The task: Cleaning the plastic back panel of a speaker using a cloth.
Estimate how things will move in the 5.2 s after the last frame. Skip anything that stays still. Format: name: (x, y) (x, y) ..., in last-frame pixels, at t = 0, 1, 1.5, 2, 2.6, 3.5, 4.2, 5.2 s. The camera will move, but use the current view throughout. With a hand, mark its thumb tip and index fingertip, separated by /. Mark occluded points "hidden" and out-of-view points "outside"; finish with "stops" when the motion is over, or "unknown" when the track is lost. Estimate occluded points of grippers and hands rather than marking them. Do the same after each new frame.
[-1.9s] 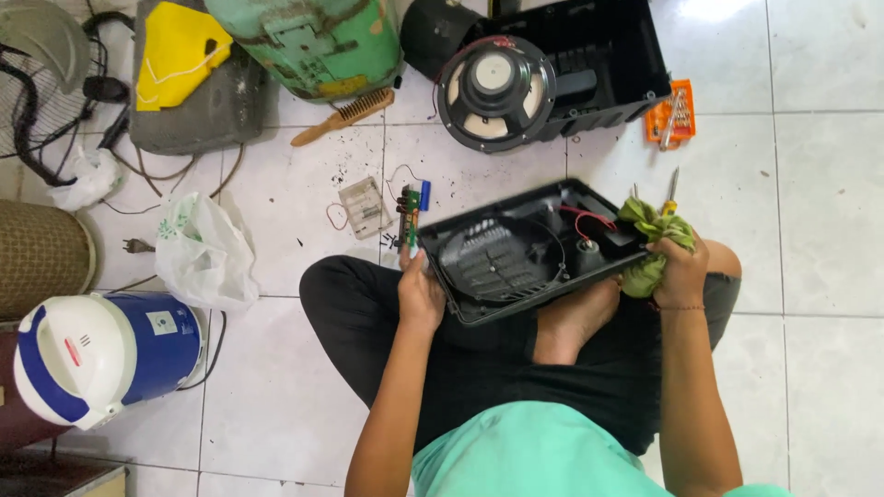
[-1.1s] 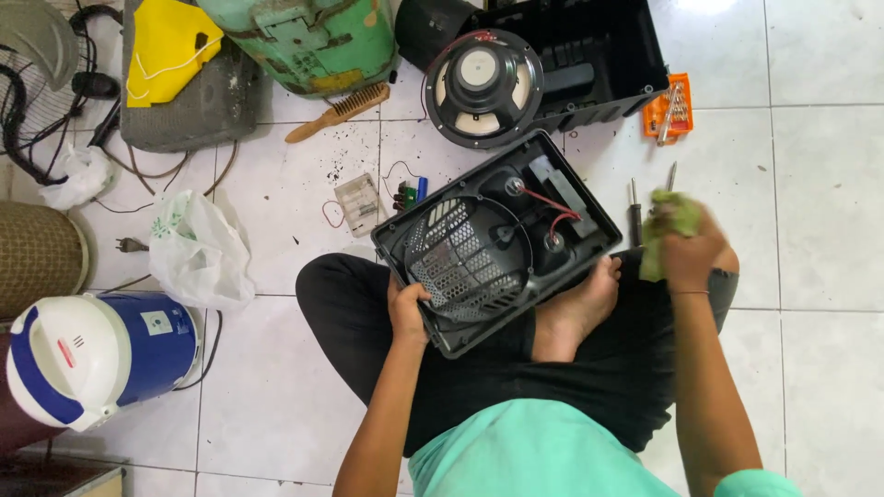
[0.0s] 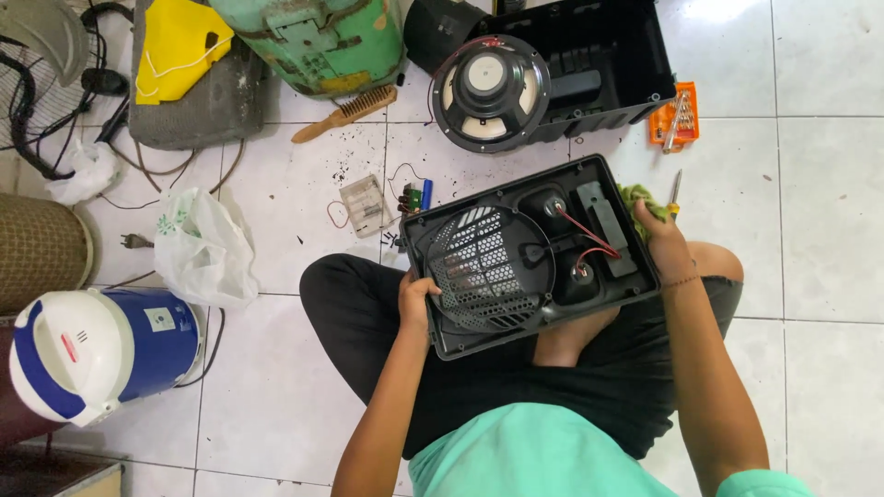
black plastic speaker panel: (529, 257) (521, 251) (521, 258) (528, 252) (533, 244) (519, 238) stops
green cleaning cloth: (642, 207) (621, 133) (621, 160) (613, 144) (512, 169) (544, 102) (516, 153) (485, 253)
left hand: (438, 293)/(429, 265) (440, 293)/(436, 247) (444, 297)/(444, 246) (447, 289)/(448, 232) (445, 245)/(434, 217) (435, 252)/(431, 216) (444, 254)/(422, 222) (441, 261)/(423, 230)
right hand: (635, 199)/(630, 195) (608, 124)/(616, 117) (569, 146)/(572, 146) (610, 141)/(607, 137) (451, 166)/(464, 164) (533, 108)/(554, 73) (514, 133)/(522, 128) (487, 279)/(491, 243)

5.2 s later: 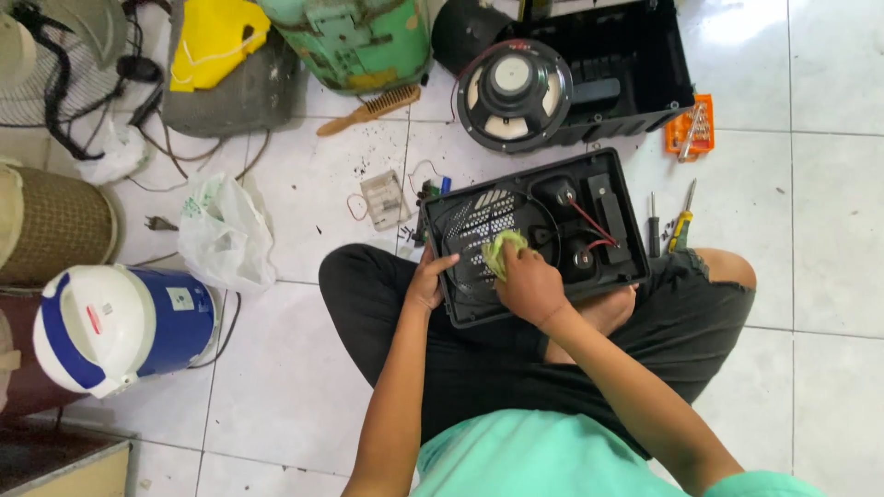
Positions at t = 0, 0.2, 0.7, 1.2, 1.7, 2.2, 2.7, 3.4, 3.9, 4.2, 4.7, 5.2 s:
green cleaning cloth: (503, 253) (518, 225) (522, 240) (514, 230) (498, 267) (477, 222) (480, 275) (537, 256) (501, 302) (495, 293) (491, 301) (613, 269)
right hand: (503, 279)/(509, 243) (509, 256)/(518, 217) (514, 269)/(524, 239) (510, 260)/(521, 220) (498, 268)/(489, 231) (484, 246)/(472, 230) (494, 306)/(473, 294) (537, 283)/(539, 267) (516, 319)/(505, 304) (497, 324)/(491, 300) (497, 335)/(480, 309) (618, 297)/(610, 272)

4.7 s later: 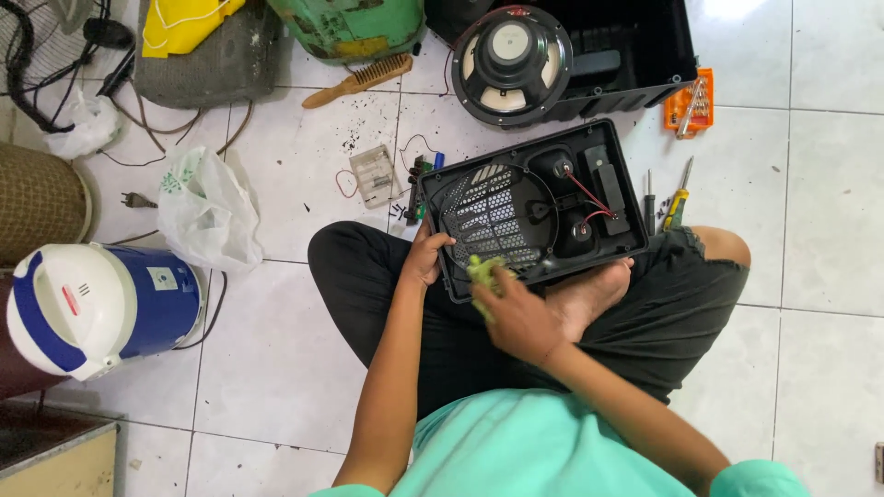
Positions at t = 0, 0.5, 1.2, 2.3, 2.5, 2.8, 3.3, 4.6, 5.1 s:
black plastic speaker panel: (533, 210) (533, 208) (529, 205) (534, 211) (533, 212) (538, 214) (520, 195) (554, 231) (554, 228)
green cleaning cloth: (485, 282) (609, 246) (644, 252) (646, 110) (556, 117) (430, 177) (460, 236) (478, 275) (472, 230)
left hand: (451, 243)/(442, 208) (451, 243)/(441, 205) (447, 244)/(443, 204) (454, 248)/(442, 208) (454, 248)/(442, 210) (458, 246)/(442, 208) (424, 209)/(453, 200) (454, 254)/(456, 217) (456, 254)/(459, 220)
right hand: (492, 316)/(475, 289) (613, 275)/(605, 250) (664, 285)/(643, 251) (637, 126)/(660, 79) (552, 149)/(549, 113) (430, 205)/(413, 170) (476, 271)/(451, 245) (483, 308)/(472, 272) (482, 252)/(476, 231)

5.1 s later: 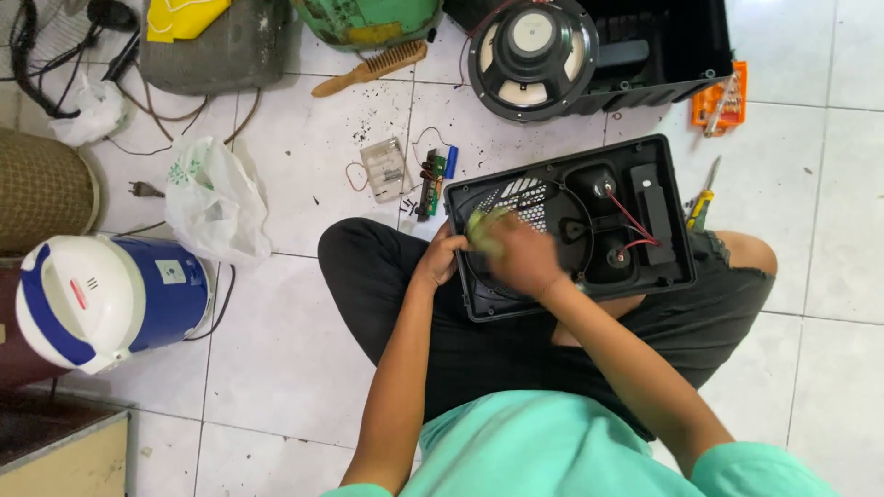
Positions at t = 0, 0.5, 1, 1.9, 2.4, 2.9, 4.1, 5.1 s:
green cleaning cloth: (486, 229) (487, 223) (485, 225) (496, 198) (490, 202) (476, 224) (491, 213) (486, 257)
left hand: (467, 251)/(471, 216) (471, 247)/(474, 215) (468, 248)/(470, 215) (469, 248)/(471, 212) (472, 247)/(474, 212) (470, 248)/(472, 212) (472, 242)/(469, 213) (459, 212)/(468, 199)
right hand: (496, 253)/(490, 231) (502, 245)/(493, 231) (495, 244)/(486, 223) (504, 210)/(493, 196) (495, 214)/(485, 212) (483, 233)/(474, 231) (489, 207)/(492, 195) (476, 257)/(469, 240)

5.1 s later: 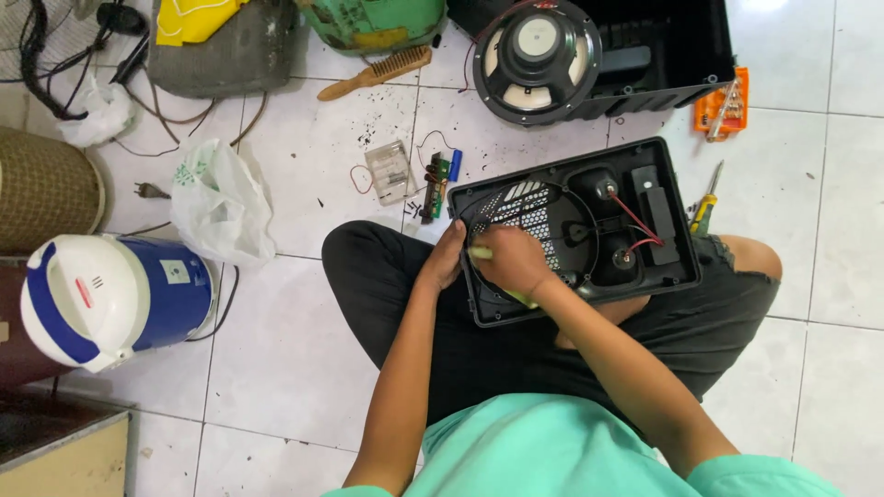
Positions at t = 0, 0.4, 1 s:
green cleaning cloth: (492, 262) (513, 261) (533, 255)
right hand: (482, 262)/(474, 245) (512, 228)/(513, 223) (545, 301)/(565, 280)

